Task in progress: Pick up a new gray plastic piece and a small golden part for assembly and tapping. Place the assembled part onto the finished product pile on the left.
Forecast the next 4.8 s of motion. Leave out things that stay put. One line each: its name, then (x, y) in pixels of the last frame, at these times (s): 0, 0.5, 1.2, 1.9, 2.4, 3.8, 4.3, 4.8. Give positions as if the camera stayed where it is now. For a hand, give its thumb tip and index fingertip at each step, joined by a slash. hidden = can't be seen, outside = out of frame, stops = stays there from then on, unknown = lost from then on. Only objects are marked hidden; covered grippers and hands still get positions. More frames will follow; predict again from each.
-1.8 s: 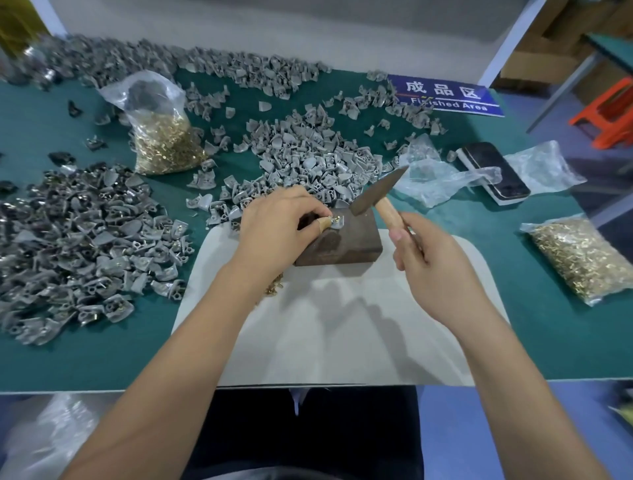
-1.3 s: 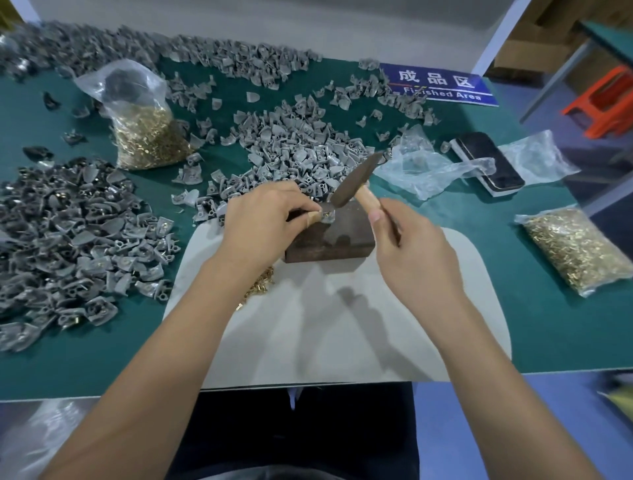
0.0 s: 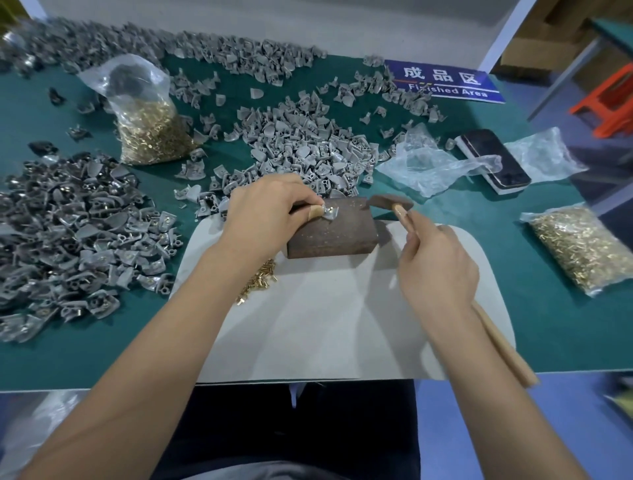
wooden-handled hammer: (450, 277) (406, 230) (411, 262) stops
small gray plastic piece: hidden hidden hidden hidden (205, 195) (225, 203) (230, 191) (297, 197)
left hand: (326, 204)/(322, 201) (258, 194)/(258, 194) (112, 243)/(103, 234) (187, 196)/(184, 167) (200, 198)/(199, 186) (225, 213)/(219, 199) (228, 196)/(235, 183) (299, 198)/(292, 195)
right hand: (417, 234)/(412, 212) (403, 229)/(406, 208) (166, 236)/(165, 234) (217, 187)/(214, 187) (228, 178)/(222, 181) (256, 233)/(250, 231) (246, 219)/(251, 215) (333, 210)/(327, 196)

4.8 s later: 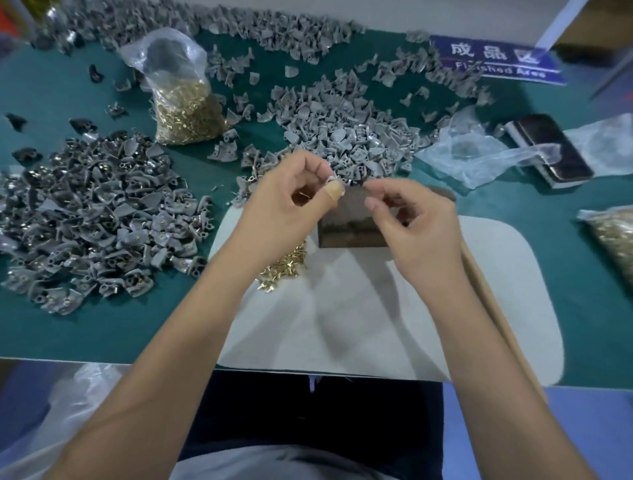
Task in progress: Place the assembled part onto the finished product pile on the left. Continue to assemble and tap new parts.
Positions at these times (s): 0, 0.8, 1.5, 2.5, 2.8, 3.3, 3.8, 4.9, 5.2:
wooden-handled hammer: (487, 295) (487, 295) (487, 295) (487, 295) (487, 295) (487, 295) (487, 295) (452, 229) (462, 189)
small gray plastic piece: (334, 183) (369, 216) (359, 209) (353, 207) (356, 208) (356, 208) (350, 205) (355, 210) (355, 210)
left hand: (337, 185)/(329, 181) (359, 213)/(364, 198) (355, 215)/(351, 192) (345, 212)/(349, 206) (350, 210)/(348, 205) (349, 212)/(351, 207) (351, 209)/(349, 204) (346, 204)/(345, 204) (345, 201)/(344, 201)
right hand: (371, 199)/(366, 183) (396, 209)/(392, 204) (390, 212)/(387, 208) (359, 197)/(355, 204) (362, 204)/(353, 207) (362, 200)/(356, 208) (362, 195)/(354, 194) (440, 238)/(455, 235) (462, 199)/(451, 219)

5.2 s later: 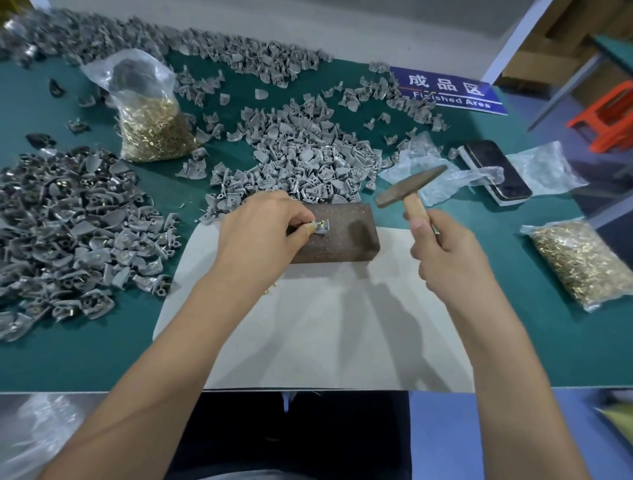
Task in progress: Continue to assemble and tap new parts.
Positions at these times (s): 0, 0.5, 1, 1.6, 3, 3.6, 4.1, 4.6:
wooden-handled hammer: (415, 208) (370, 205) (356, 212) (348, 216) (348, 218) (360, 215) (419, 240) (430, 298)
small gray plastic piece: (321, 227) (321, 226) (321, 228) (316, 231) (316, 230) (317, 232) (340, 215) (251, 244)
left hand: (311, 218)/(311, 218) (309, 221)/(311, 219) (313, 218)/(311, 218) (312, 221)/(309, 216) (313, 223)/(310, 216) (314, 223)/(312, 217) (331, 216)/(329, 224) (241, 251)/(246, 244)
right hand: (418, 217)/(409, 234) (378, 204)/(361, 222) (369, 222)/(357, 220) (362, 221)/(357, 233) (361, 227)/(359, 237) (372, 224)/(371, 244) (429, 256)/(419, 227) (260, 243)/(256, 242)

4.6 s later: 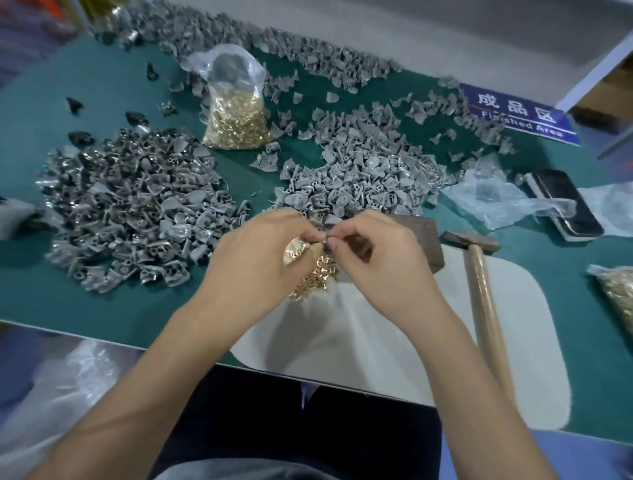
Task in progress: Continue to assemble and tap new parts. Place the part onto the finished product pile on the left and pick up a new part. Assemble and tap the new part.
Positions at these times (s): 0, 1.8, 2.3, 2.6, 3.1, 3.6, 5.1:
small gray plastic piece: hidden hidden hidden hidden (288, 257) (325, 222) (399, 237)

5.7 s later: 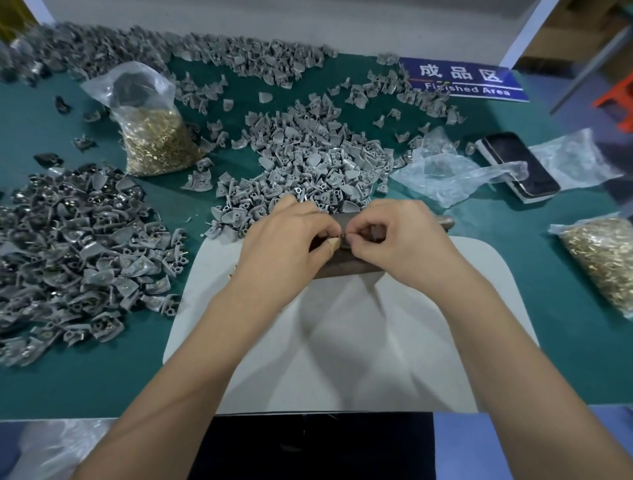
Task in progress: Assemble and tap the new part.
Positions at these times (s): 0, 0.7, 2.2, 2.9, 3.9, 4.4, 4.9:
wooden-handled hammer: (445, 224) (445, 224) (391, 226) (376, 225) (430, 237) (453, 310) (453, 310)
small gray plastic piece: (343, 240) (343, 241) (347, 238) (344, 240) (342, 238) (330, 228) (142, 260)
left hand: (338, 240)/(338, 234) (341, 238)/(339, 234) (336, 234)/(337, 232) (336, 235)/(337, 231) (336, 232)/(332, 229) (319, 230)/(320, 229) (140, 260)/(139, 256)
right hand: (351, 238)/(348, 241) (351, 238)/(345, 241) (403, 228)/(390, 246) (391, 227)/(375, 222) (433, 243)/(428, 218) (398, 241)/(396, 223) (222, 270)/(217, 269)

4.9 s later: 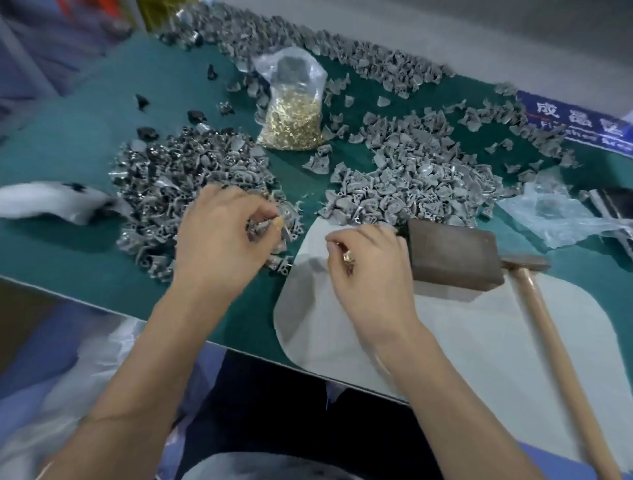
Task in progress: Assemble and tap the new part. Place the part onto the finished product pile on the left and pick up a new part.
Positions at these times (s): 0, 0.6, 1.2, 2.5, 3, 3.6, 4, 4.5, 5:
small gray plastic piece: hidden (344, 204) (380, 210) (372, 217) (426, 229) (453, 253) stops
left hand: (275, 219)/(273, 216) (300, 221)/(297, 209) (367, 227)/(382, 191) (365, 215)/(375, 206) (415, 224)/(420, 220) (453, 245)/(449, 242) (447, 249)/(448, 245) stops
right hand: (338, 248)/(332, 245) (346, 207)/(360, 194) (387, 212)/(378, 216) (380, 240)/(373, 243) (451, 233)/(444, 222) (462, 247)/(459, 249) (457, 245)/(453, 249) (461, 247)/(453, 249) (457, 242)/(449, 247)

